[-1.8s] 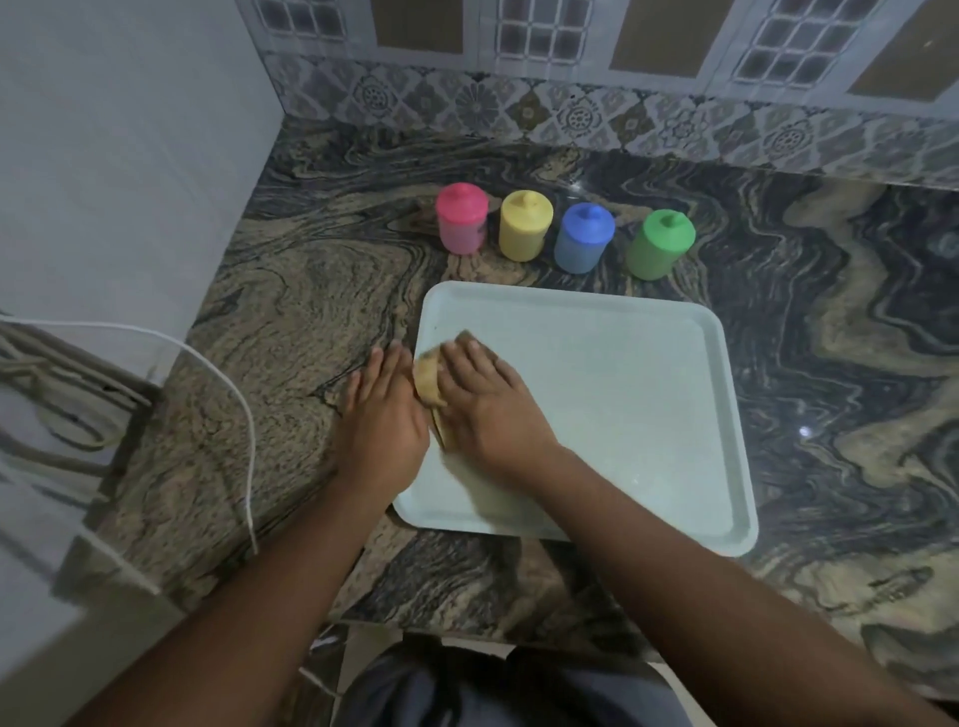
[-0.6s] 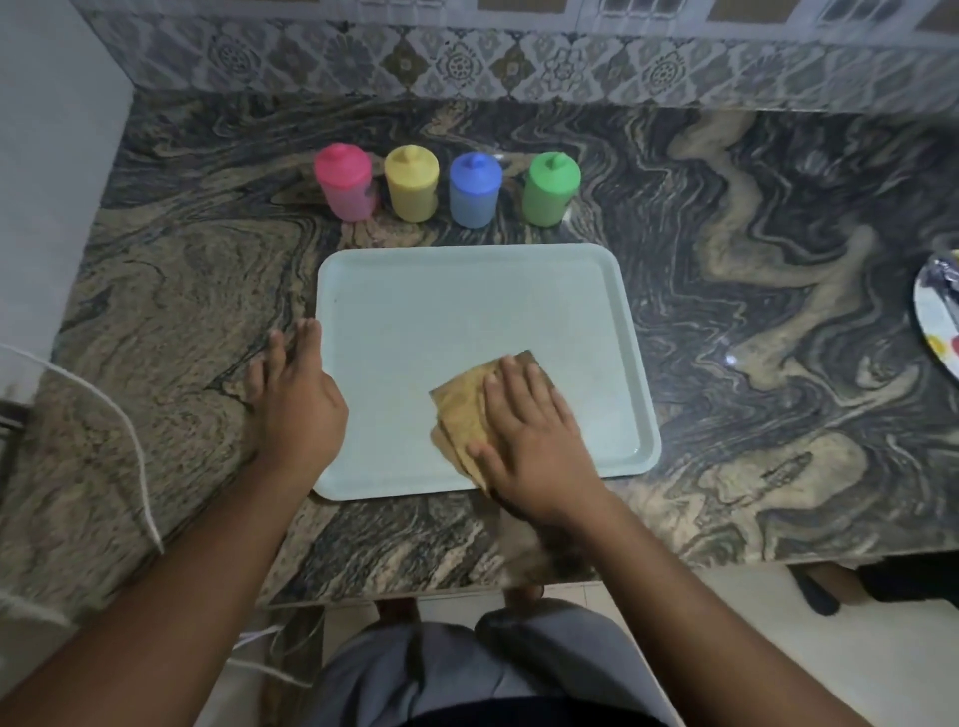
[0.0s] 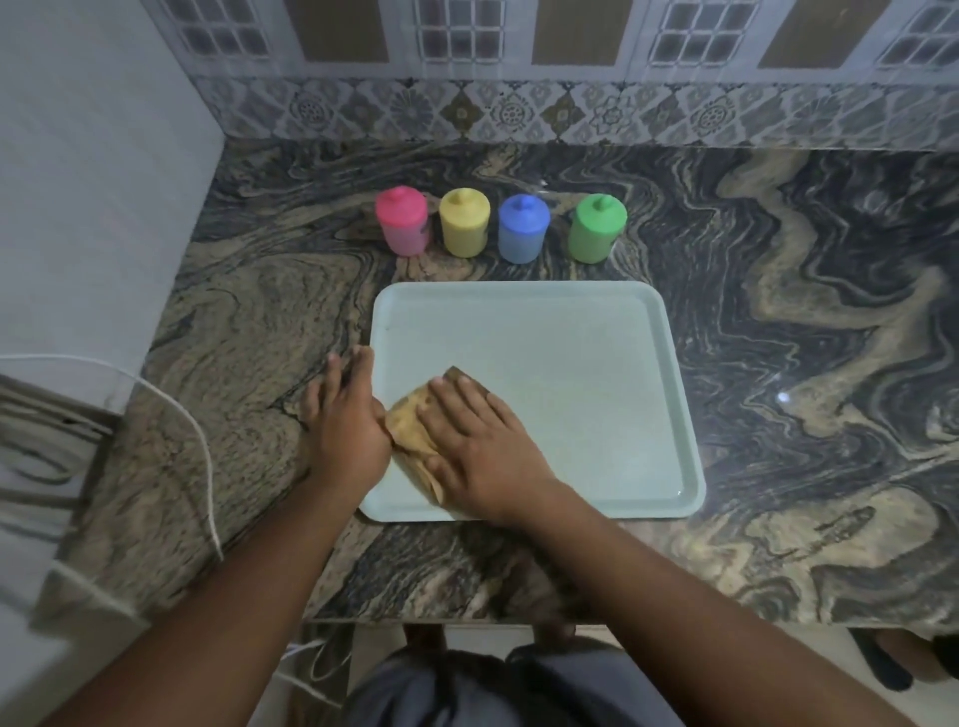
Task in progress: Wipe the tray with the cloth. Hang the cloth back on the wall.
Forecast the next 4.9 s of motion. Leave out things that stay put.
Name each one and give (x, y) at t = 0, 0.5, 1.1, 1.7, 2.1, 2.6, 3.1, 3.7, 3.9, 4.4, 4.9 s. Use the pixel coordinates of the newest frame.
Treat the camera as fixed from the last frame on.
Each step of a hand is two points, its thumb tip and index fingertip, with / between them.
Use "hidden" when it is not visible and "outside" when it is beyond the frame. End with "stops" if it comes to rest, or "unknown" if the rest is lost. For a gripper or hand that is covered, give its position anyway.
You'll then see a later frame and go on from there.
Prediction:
yellow-brown cloth: (427, 427) (445, 438) (467, 427) (495, 431) (514, 365) (530, 370) (531, 362) (469, 295) (330, 210) hidden hidden
left hand: (366, 399)/(363, 350) (365, 396)/(361, 347) (363, 397)/(360, 348) (363, 398)/(363, 351) (363, 397)/(361, 351) (499, 387)/(494, 334) (511, 411)/(508, 402) (420, 273)/(432, 253) (298, 215)/(289, 182) unknown
right hand: (432, 456)/(427, 404) (441, 463)/(457, 394) (457, 452)/(478, 385) (481, 455)/(506, 389) (491, 378)/(533, 332) (578, 363)/(582, 340) (563, 401)/(561, 389) (515, 285)/(515, 255) (395, 181)/(390, 155) unknown

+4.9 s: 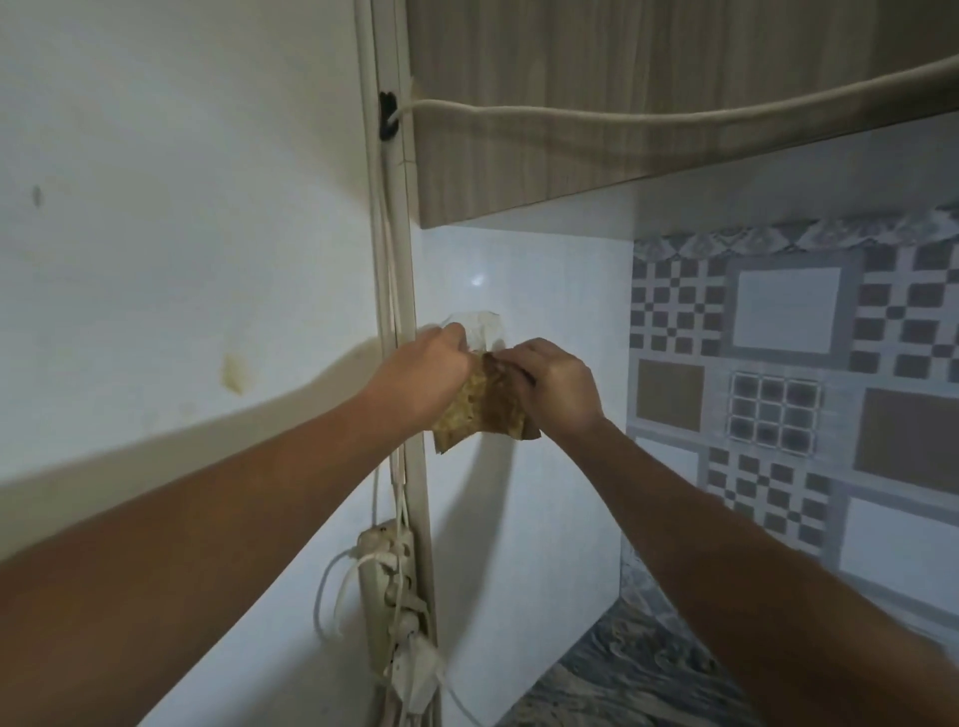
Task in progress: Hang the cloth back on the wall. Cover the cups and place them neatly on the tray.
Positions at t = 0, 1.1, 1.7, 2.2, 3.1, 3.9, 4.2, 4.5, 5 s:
left hand: (446, 373)/(457, 362) (447, 492)/(449, 499) (597, 613)/(587, 565) outside outside outside outside outside outside
right hand: (509, 365)/(496, 355) (513, 444)/(505, 415) (646, 562)/(653, 508) outside outside outside outside outside outside

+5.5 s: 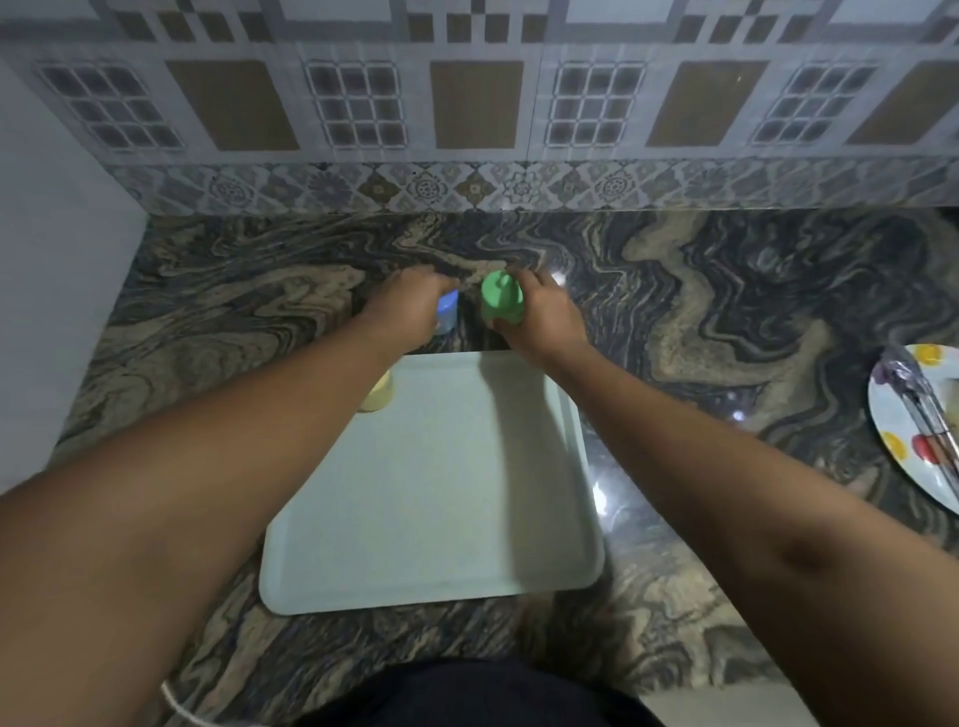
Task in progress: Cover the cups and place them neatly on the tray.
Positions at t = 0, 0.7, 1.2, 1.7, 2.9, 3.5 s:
pale green tray: (435, 477) (435, 477) (435, 477) (435, 477) (425, 427) (422, 280)
pink lidded cup: hidden (269, 386) (269, 386) (269, 386) (269, 386) (284, 171)
yellow lidded cup: (376, 393) (376, 393) (376, 393) (376, 393) (376, 393) (364, 201)
blue lidded cup: (445, 309) (430, 333) (419, 393) (361, 400) (361, 400) (364, 152)
green lidded cup: (502, 298) (480, 325) (464, 398) (423, 402) (423, 402) (408, 148)
left hand: (438, 322)/(450, 282) (421, 344)/(439, 302) (424, 392)/(432, 349) (432, 379)/(418, 310) (281, 420)/(277, 403) (297, 281)/(298, 271)
right hand: (489, 326)/(512, 275) (472, 341)/(488, 291) (459, 396)/(476, 346) (472, 412)/(504, 323) (589, 413)/(588, 398) (555, 265)/(553, 256)

